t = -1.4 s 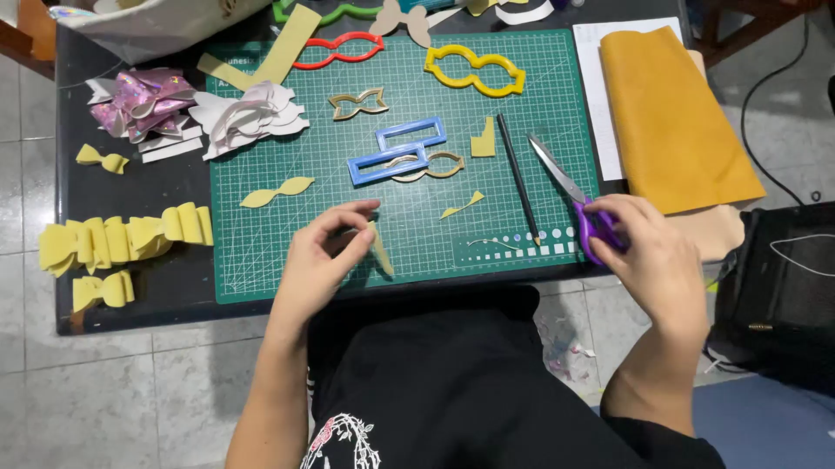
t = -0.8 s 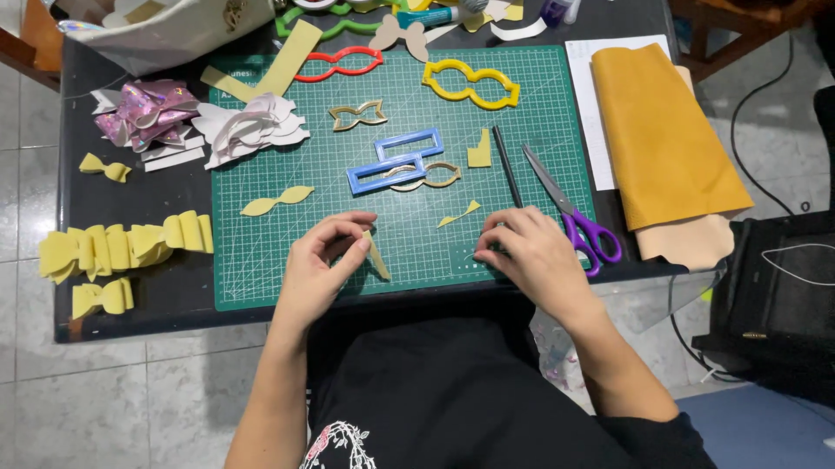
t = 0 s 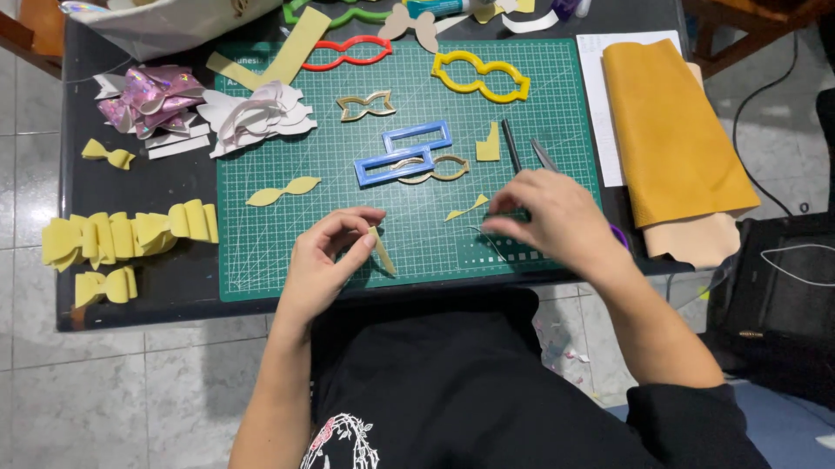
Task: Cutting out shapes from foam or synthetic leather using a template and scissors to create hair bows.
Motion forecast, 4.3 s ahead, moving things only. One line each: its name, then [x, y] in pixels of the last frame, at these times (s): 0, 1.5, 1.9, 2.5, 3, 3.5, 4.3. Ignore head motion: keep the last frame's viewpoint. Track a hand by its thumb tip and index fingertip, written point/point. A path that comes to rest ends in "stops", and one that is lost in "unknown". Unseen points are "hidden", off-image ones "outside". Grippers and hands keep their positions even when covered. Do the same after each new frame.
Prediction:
narrow yellow strip: [382, 251] [178, 233] [83, 189] [10, 181] [129, 162] [145, 205] [145, 205]
large yellow L-shaped piece: [290, 59] [290, 59] [290, 59] [290, 59] [290, 59] [290, 59] [276, 14]
left hand: [375, 237]/[372, 239] [221, 202]/[219, 193] [108, 185]/[111, 179] [60, 157]/[57, 154] [159, 158]/[163, 152] [189, 140]/[186, 132] [294, 36]/[293, 29]
right hand: [487, 225]/[496, 211] [621, 346]/[608, 338] [543, 185]/[541, 174] [490, 132]/[509, 148] [578, 239]/[556, 230] [604, 312]/[585, 293] [475, 283]/[472, 281]

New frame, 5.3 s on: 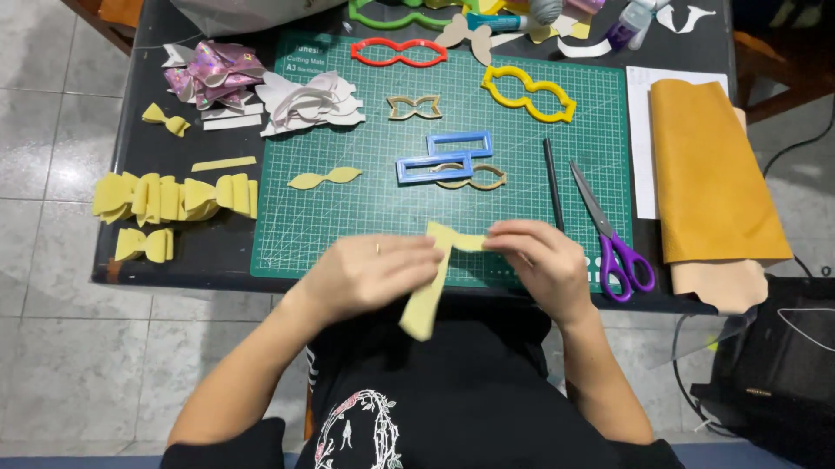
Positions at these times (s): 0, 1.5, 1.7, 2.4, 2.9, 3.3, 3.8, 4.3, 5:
long blue rectangular template: [434, 168] [467, 237] stops
large yellow L-shaped piece: [431, 276] [421, 305] stops
left hand: [424, 268]/[440, 271] [444, 264]/[441, 239] [449, 249]/[441, 217] [453, 246]/[446, 221] stops
right hand: [492, 242]/[482, 242] [488, 253]/[497, 221] [487, 253]/[501, 221] [492, 252]/[514, 220] [492, 251]/[517, 217] [491, 249]/[514, 215] [493, 251]/[516, 217] [491, 251]/[514, 221] [563, 236]/[580, 226]

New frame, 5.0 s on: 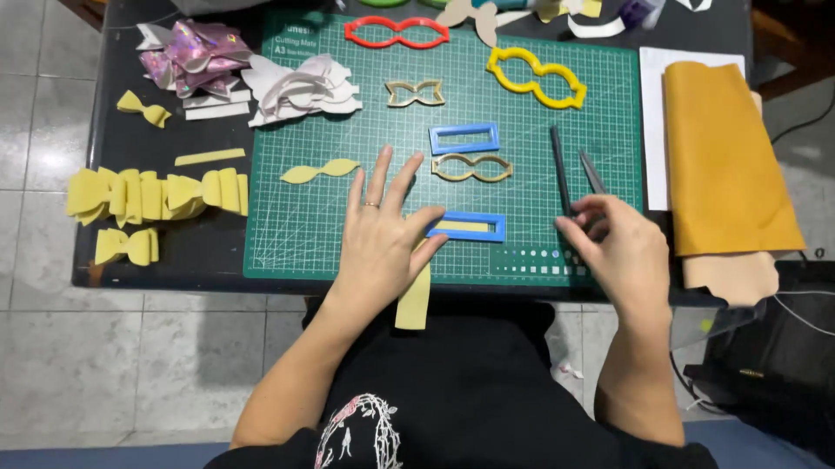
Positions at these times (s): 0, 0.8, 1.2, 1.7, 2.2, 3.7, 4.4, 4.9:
purple-handled scissors: [595, 182] [595, 182] [595, 182] [595, 182] [595, 182] [595, 182] [607, 226] [612, 233]
black pencil: [561, 182] [579, 236] [572, 239] [512, 224] [521, 219] [574, 187] stops
long blue rectangular template: [466, 227] [464, 227] [463, 228] [449, 231] [451, 227] [468, 222] [537, 188] [537, 188]
large yellow L-shaped piece: [414, 300] [414, 300] [414, 300] [414, 300] [414, 300] [414, 300] [413, 275] [416, 274]
left hand: [447, 237]/[440, 215] [445, 238]/[439, 214] [445, 237]/[439, 214] [442, 238]/[438, 215] [445, 236]/[438, 214] [441, 246]/[439, 201] [425, 242]/[398, 221] [424, 243]/[405, 213]
right hand: [560, 223]/[578, 212] [519, 220]/[540, 228] [516, 221]/[533, 228] [452, 220]/[473, 222] [464, 219]/[481, 220] [482, 234]/[481, 210] [630, 249]/[634, 241] [619, 279]/[637, 245]

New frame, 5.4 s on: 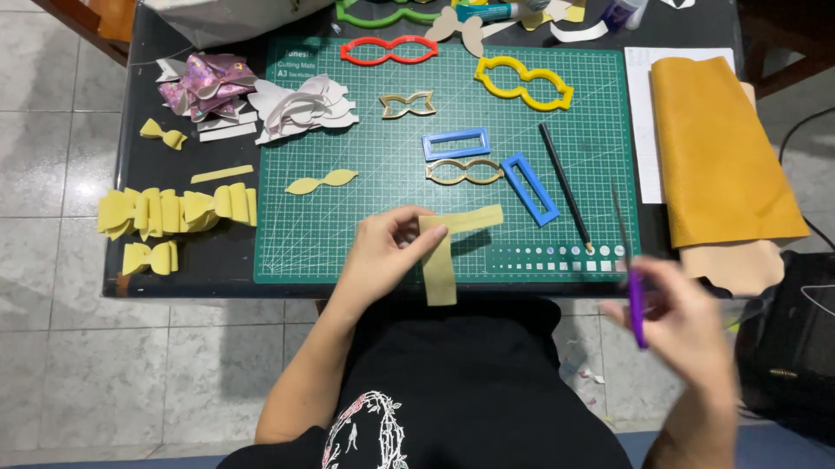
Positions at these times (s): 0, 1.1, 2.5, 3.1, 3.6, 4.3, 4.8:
purple-handled scissors: [631, 274] [494, 280] [571, 262] [582, 230] [585, 226] [522, 273] [522, 274]
large yellow L-shaped piece: [437, 258] [485, 258] [442, 212] stops
short yellow traced strip: hidden hidden [489, 212] [541, 206] [542, 207] [534, 190] [535, 191]
left hand: [444, 231]/[442, 226] [486, 231]/[477, 241] [474, 229]/[463, 214] [532, 227]/[527, 218] [525, 233]/[525, 227] [523, 223]/[519, 221] [524, 226]/[520, 224]
right hand: [605, 317]/[624, 269] [468, 314]/[477, 317] [527, 289]/[539, 295] [524, 245]/[532, 237] [531, 242]/[535, 235] [488, 318]/[498, 298] [489, 318]/[498, 295]

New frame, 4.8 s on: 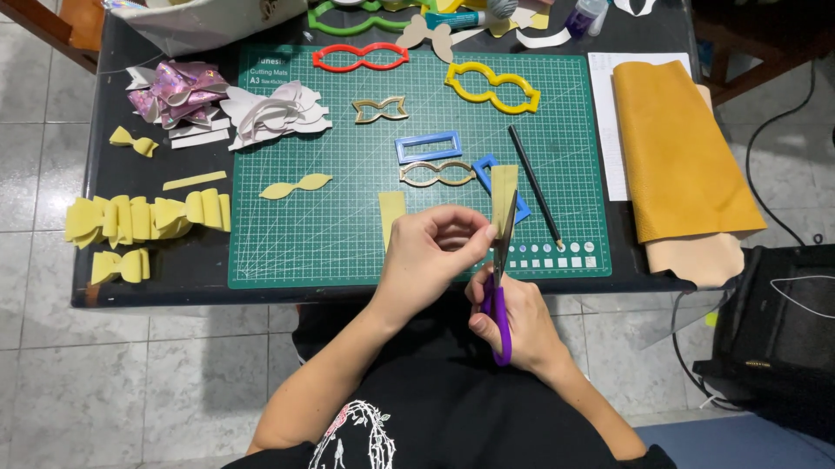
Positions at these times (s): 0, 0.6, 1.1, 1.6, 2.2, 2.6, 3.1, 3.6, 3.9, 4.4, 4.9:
short yellow traced strip: [504, 197] [504, 199] [504, 199] [503, 201] [503, 204] [502, 204] [505, 222] [506, 224] [506, 225] [505, 235] [504, 236]
right hand: [466, 323]/[476, 300] [466, 324]/[480, 306] [465, 320]/[482, 307] [464, 321]/[482, 311] [465, 317]/[483, 305] [465, 317]/[485, 310] [467, 323]/[483, 305] [470, 324]/[488, 315] stops

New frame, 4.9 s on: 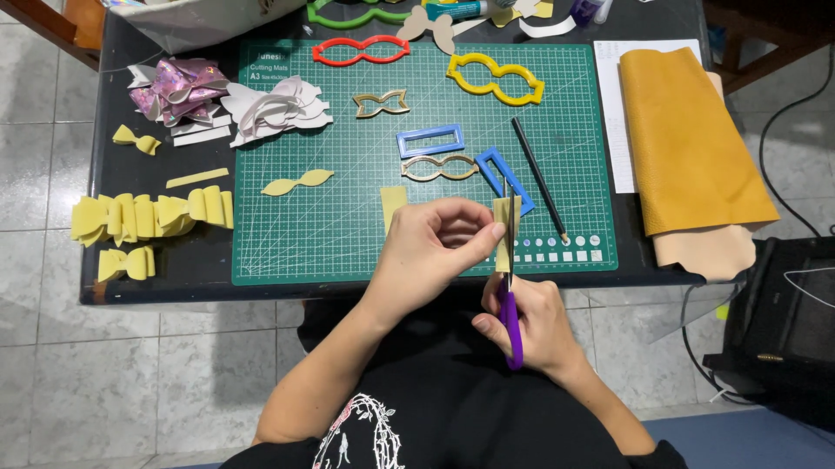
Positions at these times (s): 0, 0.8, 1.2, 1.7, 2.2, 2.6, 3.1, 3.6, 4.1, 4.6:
purple-handled scissors: [509, 281] [510, 280] [510, 280] [512, 279] [508, 277] [498, 275] [641, 279] [586, 245] [589, 255] [576, 243]
short yellow traced strip: [506, 232] [507, 244] [505, 244] [507, 256] [502, 255] [513, 250] [513, 250] [493, 239] [496, 263] [519, 244]
thin yellow offcut: hidden hidden hidden hidden hidden [489, 259] [505, 279] [520, 298] [535, 316] [535, 316]
left hand: [499, 231]/[497, 231] [500, 231]/[497, 229] [500, 228]/[498, 226] [505, 233]/[506, 230] [499, 228]/[500, 227] [489, 230]/[487, 232] [550, 313]/[544, 310] [499, 250]/[497, 233] [508, 272]/[516, 239] [507, 265]/[507, 220]
right hand: [470, 317]/[492, 314] [472, 321]/[489, 308] [471, 313]/[493, 312] [473, 317]/[490, 302] [470, 307]/[489, 307] [464, 309]/[486, 318] [594, 314]/[590, 311] [553, 254]/[553, 244] [524, 265]/[550, 277] [512, 268]/[541, 272]

